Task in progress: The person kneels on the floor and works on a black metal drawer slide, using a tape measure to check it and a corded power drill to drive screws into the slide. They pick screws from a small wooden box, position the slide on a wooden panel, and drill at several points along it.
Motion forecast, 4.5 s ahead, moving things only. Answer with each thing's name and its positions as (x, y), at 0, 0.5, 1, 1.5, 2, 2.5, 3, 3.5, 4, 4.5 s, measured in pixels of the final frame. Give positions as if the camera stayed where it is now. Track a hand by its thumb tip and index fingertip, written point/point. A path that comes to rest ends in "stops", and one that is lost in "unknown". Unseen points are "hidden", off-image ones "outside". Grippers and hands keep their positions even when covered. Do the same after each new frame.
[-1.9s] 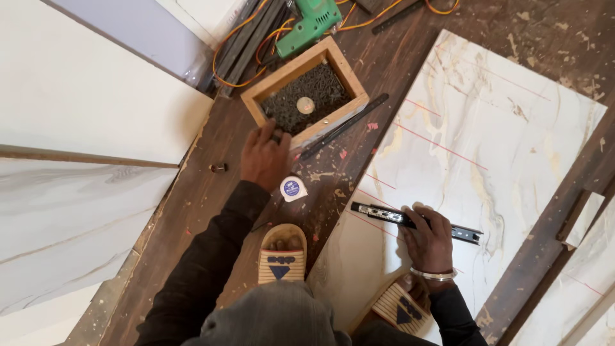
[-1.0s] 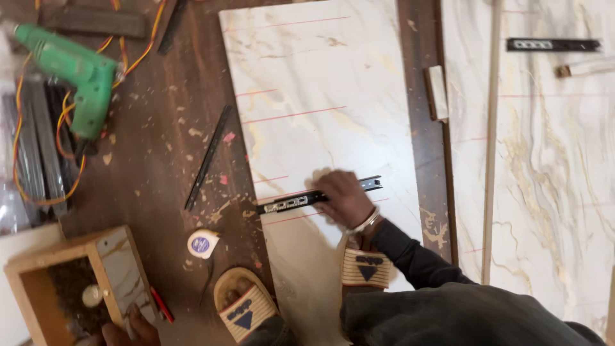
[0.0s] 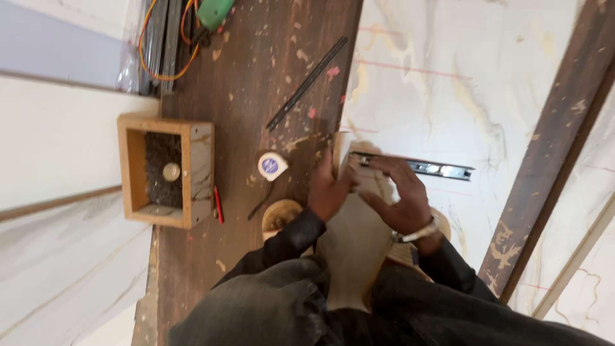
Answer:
black metal drawer slide: (411, 166) (406, 177) (400, 177) (397, 175) (394, 174) (392, 172) (393, 164) (396, 167) stops
small wooden block: (340, 154) (328, 158) (337, 160) (339, 158) (339, 153) (341, 146) (342, 137) (345, 142) stops
left hand: (354, 162)/(348, 149) (330, 165)/(318, 141) (343, 172)/(333, 155) (344, 169)/(335, 154) (342, 163)/(337, 151) (343, 159)/(338, 146) (344, 153)/(339, 139) (346, 157)/(342, 142) stops
right hand: (370, 197)/(379, 169) (407, 185)/(411, 170) (391, 184)/(394, 166) (406, 186)/(414, 169) (407, 184)/(413, 168) (406, 181)/(413, 165) (405, 174)/(411, 157) (408, 176)/(414, 159) stops

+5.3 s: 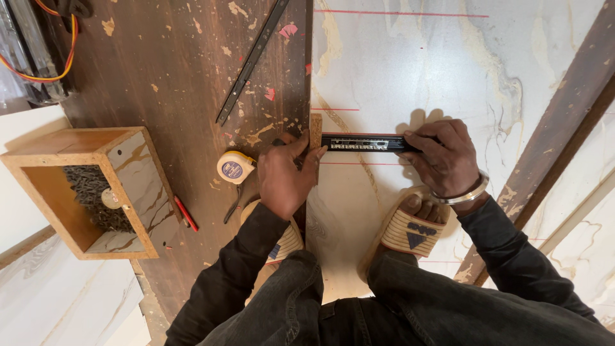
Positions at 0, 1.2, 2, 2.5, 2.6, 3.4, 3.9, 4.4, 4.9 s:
black metal drawer slide: (388, 143) (388, 145) (386, 152) (380, 153) (379, 152) (361, 152) (368, 152) stops
small wooden block: (315, 135) (314, 137) (162, 140) (155, 137) stops
left hand: (322, 149)/(313, 130) (322, 151)/(311, 135) (320, 177)/(303, 144) (347, 171)/(362, 149) (336, 170)/(351, 148) (367, 166)/(383, 154) (361, 161)/(380, 154) (364, 160)/(382, 155) (364, 165)/(381, 160)
right hand: (403, 154)/(408, 136) (402, 156)/(407, 136) (407, 162)/(413, 146) (407, 164)/(413, 146) (406, 165)/(413, 147) (408, 164)/(413, 145) (427, 172)/(452, 130) (446, 165)/(456, 142) (445, 168)/(453, 145)

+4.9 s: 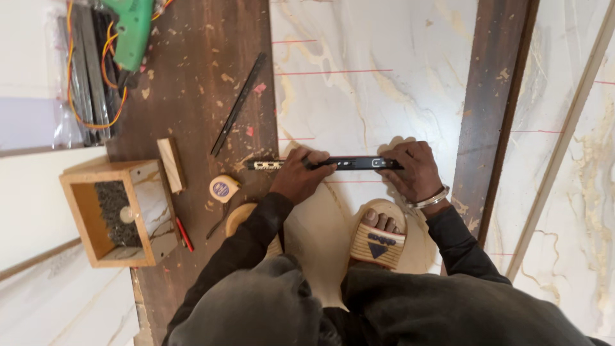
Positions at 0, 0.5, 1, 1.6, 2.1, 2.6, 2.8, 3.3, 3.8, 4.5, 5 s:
black metal drawer slide: (325, 163) (316, 161) (301, 154) (308, 157) (316, 160) stops
green corded drill: (132, 24) (132, 24) (132, 24) outside (369, 67) (427, 73) (409, 64) (422, 74) stops
clear plastic wrapper: hidden hidden outside outside (183, 12) (194, 10) stops
left hand: (322, 173)/(333, 167) (315, 164)/(325, 162) (304, 163)/(310, 159) (312, 166)/(316, 162) (314, 168)/(324, 161) (319, 167)/(330, 163) (316, 167)/(328, 158) (319, 167)/(325, 158) (323, 170)/(325, 161) (325, 165)/(322, 164) (326, 172)/(327, 168)
right hand: (387, 173)/(386, 153) (367, 104)/(359, 78) (151, 31)/(115, 3) (151, 19)/(125, 6) (397, 106)/(377, 68) (442, 113)/(426, 90) (412, 114)/(395, 84) (97, 206)/(84, 202) (138, 203)/(143, 202) (138, 204)/(143, 205) (95, 194)/(96, 188)

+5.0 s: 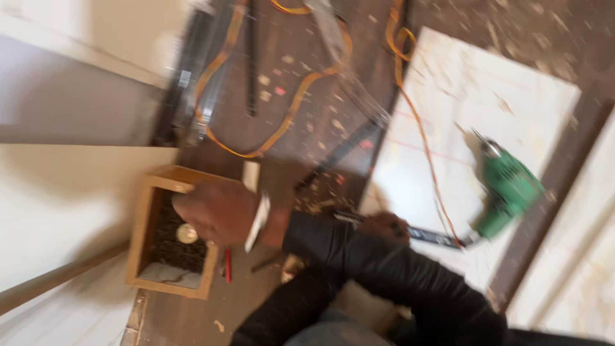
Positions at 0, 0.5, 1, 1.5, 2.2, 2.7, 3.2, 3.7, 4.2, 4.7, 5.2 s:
small black screw: hidden hidden hidden hidden hidden hidden hidden (475, 134) (475, 133) (475, 131) (455, 126)
left hand: (404, 245)/(409, 242) (397, 242)/(408, 235) (394, 242)/(408, 237) (395, 238)/(407, 238) (402, 237)/(409, 236) (403, 237)/(415, 231) (395, 242)/(411, 239) (387, 244)/(407, 239) stops
right hand: (190, 218)/(193, 210) (202, 237)/(205, 230) (191, 235)/(192, 234) (186, 227)/(189, 227) (199, 224)/(202, 224) (222, 203)/(202, 197) (522, 129)/(526, 123) (477, 131)/(480, 131) (483, 134)/(482, 127) (482, 141)/(493, 128) (485, 214)/(516, 214)

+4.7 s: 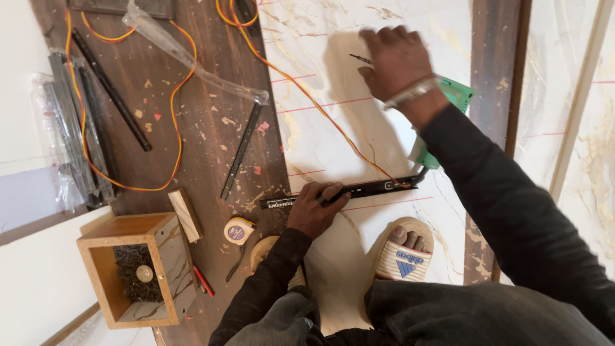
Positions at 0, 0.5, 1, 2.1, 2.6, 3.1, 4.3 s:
green corded drill: (447, 108) (436, 100) (443, 87) (522, 252) (507, 245) (518, 240) (465, 219)
small black screw: (354, 56) (354, 54) (346, 65) (419, 192) (417, 189) hidden hidden
right hand: (368, 62)/(370, 43) (424, 134)/(462, 118) (451, 102)/(444, 103) (515, 269)/(530, 242) (498, 260)/(521, 237) (507, 255)/(520, 235) (411, 187)/(415, 182)

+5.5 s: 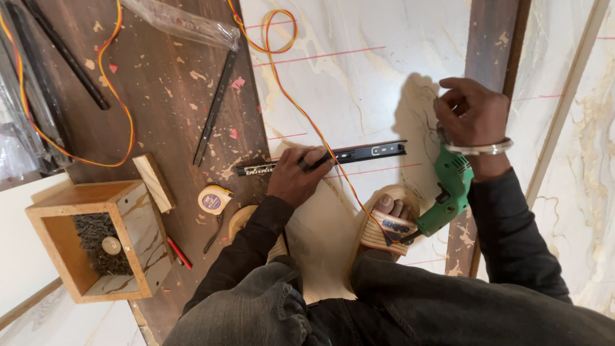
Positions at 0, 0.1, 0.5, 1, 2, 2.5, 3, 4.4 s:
green corded drill: (453, 181) (453, 181) (453, 181) (453, 181) (453, 181) (461, 178) (482, 181) (483, 210)
small black screw: hidden hidden hidden hidden hidden (432, 108) (455, 115) (404, 156)
right hand: (439, 98)/(442, 90) (438, 98)/(437, 90) (430, 101)/(429, 93) (432, 101)/(433, 96) (429, 116)/(454, 79) (445, 198)/(475, 185) (483, 207)/(472, 195) (474, 231)/(498, 202)

